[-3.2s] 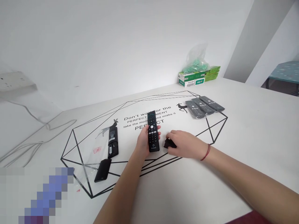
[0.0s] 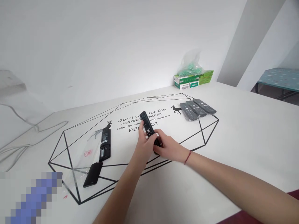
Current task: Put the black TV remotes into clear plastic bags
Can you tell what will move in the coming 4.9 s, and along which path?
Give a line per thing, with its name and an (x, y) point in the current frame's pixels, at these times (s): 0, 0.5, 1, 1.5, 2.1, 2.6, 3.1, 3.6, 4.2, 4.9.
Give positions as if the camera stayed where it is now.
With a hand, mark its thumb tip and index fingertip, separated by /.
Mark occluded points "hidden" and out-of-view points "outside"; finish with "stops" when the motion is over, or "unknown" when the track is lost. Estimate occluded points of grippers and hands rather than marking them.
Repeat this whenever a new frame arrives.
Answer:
black TV remote: (150, 131) (153, 147) (153, 150) (152, 151) (150, 155) (150, 155) (148, 160) (148, 161) (149, 162) (149, 155)
clear plastic bag: (83, 164) (83, 164) (81, 164) (80, 154) (97, 141) (97, 141) (100, 139) (110, 137) (103, 133) (116, 130)
left hand: (156, 134)/(145, 121) (91, 136)/(92, 134) (88, 158)/(84, 156) (86, 136)/(89, 136) (119, 131)/(112, 130) (115, 131)/(107, 128) (121, 131)/(110, 128) (121, 130)/(114, 127) (116, 129)/(119, 126) (123, 132)/(125, 127)
right hand: (154, 147)/(150, 137) (146, 154)/(152, 151) (146, 157)/(153, 156) (146, 159)/(153, 158) (145, 160)/(152, 161) (145, 160)/(151, 161) (146, 165)/(151, 167) (146, 164)/(151, 169) (147, 166)/(151, 169) (146, 160)/(149, 161)

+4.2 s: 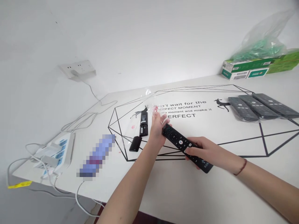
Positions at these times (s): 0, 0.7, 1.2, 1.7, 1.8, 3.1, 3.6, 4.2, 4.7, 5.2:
black TV remote: (186, 147) (187, 140) (187, 141) (187, 141) (187, 143) (180, 128) (183, 123) (179, 124) (178, 122) (171, 120)
clear plastic bag: (155, 108) (164, 108) (160, 109) (163, 110) (161, 110) (168, 113) (180, 112) (176, 120) (178, 122) (173, 124)
left hand: (156, 110)/(157, 107) (162, 113)/(162, 110) (166, 113)/(163, 109) (168, 112)/(166, 110) (166, 112)/(165, 109) (174, 118)/(176, 123) (187, 126)/(189, 130) (182, 122)/(184, 129) (180, 121)/(184, 125) (173, 119)/(176, 121)
right hand: (184, 150)/(187, 154) (184, 143)/(185, 146) (184, 144)/(186, 146) (185, 143)/(187, 147) (185, 145)/(187, 148) (186, 143)/(182, 125) (184, 141)/(185, 122) (185, 140)/(182, 135) (189, 138)/(189, 139) (193, 136)/(191, 130)

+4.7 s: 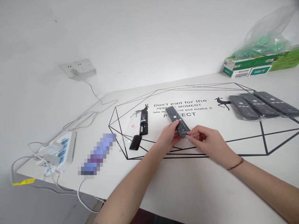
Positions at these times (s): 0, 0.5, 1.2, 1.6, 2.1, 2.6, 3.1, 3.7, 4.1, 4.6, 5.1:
black TV remote: (178, 122) (171, 120) (171, 120) (179, 120) (171, 117) (176, 117) (183, 117) outside outside (292, 101) (292, 101)
clear plastic bag: (178, 122) (173, 123) (173, 124) (180, 122) (174, 120) (177, 119) (183, 117) outside outside (292, 101) (292, 101)
left hand: (180, 121)/(183, 125) (172, 118)/(176, 120) (171, 118)/(176, 120) (180, 120)/(183, 124) (173, 117)/(177, 119) (177, 117)/(181, 118) (188, 121)/(188, 120) (188, 124)/(184, 119) (188, 127)/(188, 126) (180, 125)/(182, 125) (146, 123)/(142, 119)
right hand: (188, 138)/(188, 139) (192, 135)/(190, 129) (187, 137)/(187, 131) (188, 135)/(190, 133) (188, 135)/(183, 136) (187, 132)/(183, 134) (189, 127)/(187, 129) outside unknown

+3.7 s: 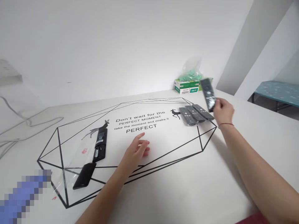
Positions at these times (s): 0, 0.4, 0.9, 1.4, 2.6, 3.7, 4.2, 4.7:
black TV remote: (209, 95) (207, 105) (206, 115) stops
black TV remote: (100, 143) (100, 143) (100, 143) (101, 144) (122, 140) (135, 145) (135, 147) (137, 141)
black battery cover: (85, 176) (85, 176) (85, 176) hidden (138, 172) (136, 156) (136, 157) hidden
clear plastic bag: (209, 95) (207, 105) (206, 115) stops
left hand: (148, 140)/(145, 134) (148, 143)/(149, 141) (140, 142)/(144, 142) (104, 146)/(100, 141) (123, 134)/(124, 135) (134, 135)/(139, 140) (136, 138)/(141, 143) (140, 138)/(133, 132)

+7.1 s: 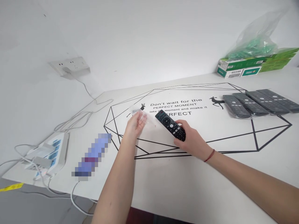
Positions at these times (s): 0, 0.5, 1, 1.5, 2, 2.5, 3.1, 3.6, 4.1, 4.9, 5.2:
black TV remote: (171, 126) (169, 129) (169, 127) (169, 129) (163, 124) (167, 122) (170, 122) (171, 120) (171, 118) (173, 128) (181, 143)
clear plastic bag: (144, 120) (141, 117) (146, 111) (155, 113) (160, 115) (167, 118) (171, 123) (172, 124) (172, 121) (173, 121) (182, 135)
left hand: (139, 113)/(140, 112) (138, 112)/(138, 112) (145, 109)/(145, 109) (160, 117)/(154, 112) (163, 118)/(163, 118) (170, 125)/(171, 124) (173, 129)/(173, 131) (175, 133)/(173, 135) (164, 124)/(167, 116) (176, 119)/(173, 111) (182, 121)/(179, 114)
right hand: (178, 140)/(175, 126) (177, 142)/(173, 127) (176, 141)/(173, 126) (172, 145)/(170, 124) (172, 139)/(169, 125) (173, 134)/(167, 128) (177, 135)/(172, 130) (178, 134)/(173, 128) (182, 130)/(175, 124) (179, 137)/(181, 113) (185, 120)/(182, 114)

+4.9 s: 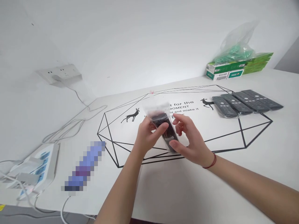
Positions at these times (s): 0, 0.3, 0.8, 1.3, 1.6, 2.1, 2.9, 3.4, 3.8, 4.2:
black TV remote: (166, 132) (175, 147) (178, 155) (176, 154) (176, 155) (177, 155) (176, 151) (179, 117) (174, 120) (172, 126)
clear plastic bag: (164, 126) (174, 139) (178, 151) (175, 152) (176, 153) (177, 153) (176, 150) (180, 115) (174, 120) (172, 127)
left hand: (168, 123)/(166, 116) (174, 125)/(171, 118) (169, 123)/(173, 125) (168, 127)/(167, 124) (168, 128)/(166, 129) (171, 129)/(164, 132) (172, 131)/(169, 123) (163, 118)/(163, 116) (167, 119)/(169, 129) (172, 124)/(176, 128)
right hand: (171, 140)/(172, 118) (177, 123)/(174, 118) (174, 122)/(175, 124) (174, 126)/(171, 124) (177, 128)/(172, 129) (171, 130)/(173, 129) (171, 137)/(169, 123) (182, 117)/(188, 105) (180, 127)/(174, 126) (180, 133)/(167, 132)

